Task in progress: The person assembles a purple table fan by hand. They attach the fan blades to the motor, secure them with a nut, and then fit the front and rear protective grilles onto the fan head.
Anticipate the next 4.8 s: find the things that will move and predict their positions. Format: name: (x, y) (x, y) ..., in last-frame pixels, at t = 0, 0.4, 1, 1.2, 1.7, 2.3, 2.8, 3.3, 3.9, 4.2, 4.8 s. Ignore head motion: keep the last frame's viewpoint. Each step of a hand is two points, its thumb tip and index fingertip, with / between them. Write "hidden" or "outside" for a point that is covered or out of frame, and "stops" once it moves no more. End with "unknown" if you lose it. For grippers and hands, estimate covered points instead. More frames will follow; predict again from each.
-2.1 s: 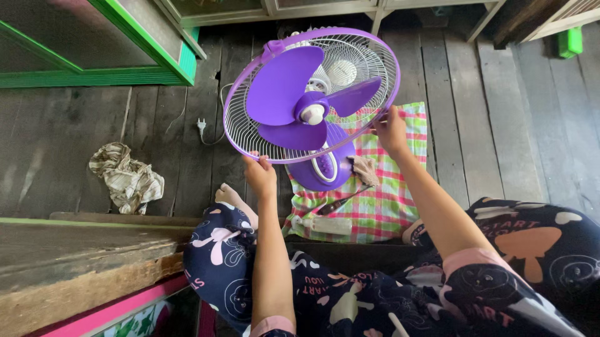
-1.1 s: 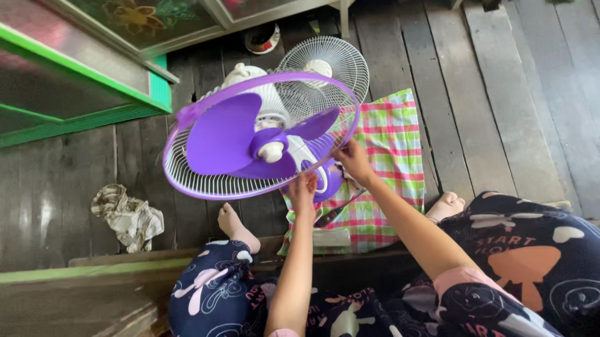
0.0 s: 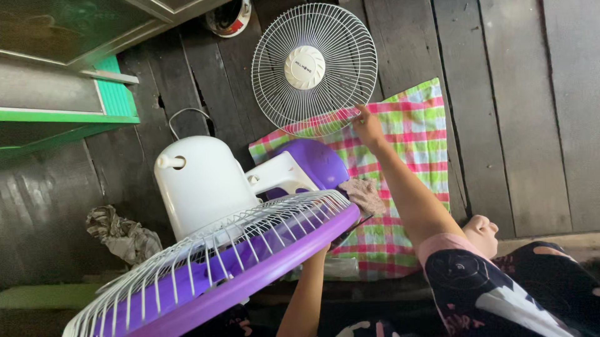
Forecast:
purple table fan: (239, 253) (236, 238) (246, 217) (243, 215) (232, 225) (208, 291) stops
white wire front fan grille: (307, 68) (311, 62) (369, 105) (408, 153) (435, 264) (512, 196) outside (521, 118) (309, 212) (267, 218) (260, 212)
left hand: (331, 212)/(332, 208) (335, 207)/(339, 203) (330, 223)/(330, 212) (328, 231)/(328, 219) (309, 233)/(309, 223) (255, 239)/(259, 227) (263, 231)/(252, 186) (215, 289)/(209, 191) (180, 309)/(154, 279) (159, 315)/(129, 298) (165, 298)/(134, 287)
right hand: (354, 119)/(356, 102) (364, 104)/(380, 89) (435, 105)/(430, 93) (486, 146)/(475, 138) outside outside outside outside (493, 178)/(467, 116) (391, 179)/(375, 129) (368, 178)/(363, 135)

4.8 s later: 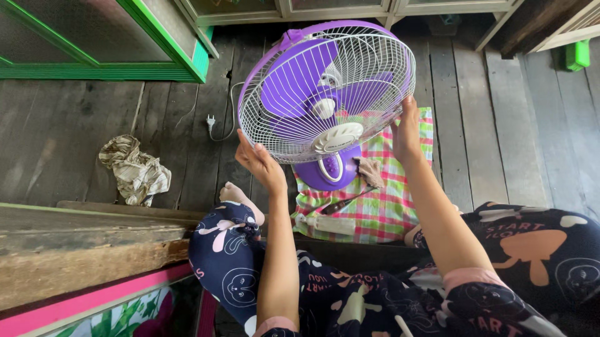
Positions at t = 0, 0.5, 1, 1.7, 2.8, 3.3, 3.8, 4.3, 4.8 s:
left hand: (257, 145)/(238, 132) (260, 144)/(240, 133) (260, 143)/(239, 132) (259, 144)/(240, 132) (255, 146)/(238, 132) (291, 34)/(286, 27) (297, 32)/(291, 42) (323, 44)/(309, 33) (342, 36)/(326, 37)
right hand: (411, 99)/(405, 90) (407, 95)/(406, 88) (389, 100)/(410, 80) (379, 98)/(408, 75) (339, 95)/(374, 52) (340, 94)/(377, 53) (342, 95)/(378, 53) (343, 94)/(381, 51) (367, 80)/(389, 51)

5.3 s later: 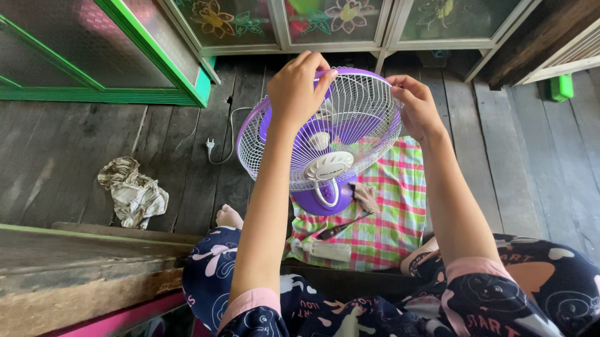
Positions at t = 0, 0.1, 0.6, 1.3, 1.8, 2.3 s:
white wire front fan grille: (326, 148) (326, 149) (325, 151) (317, 157) (367, 173) (367, 173)
left hand: (335, 71)/(323, 74) (335, 70)/(323, 73) (335, 76)/(321, 78) (361, 75)/(354, 74) (323, 161)/(312, 150) (352, 222)/(350, 211)
right hand: (393, 90)/(385, 83) (392, 89)/(386, 84) (388, 92)/(386, 87) (373, 106)/(381, 90) (367, 117)/(391, 79) (400, 210)/(411, 197)

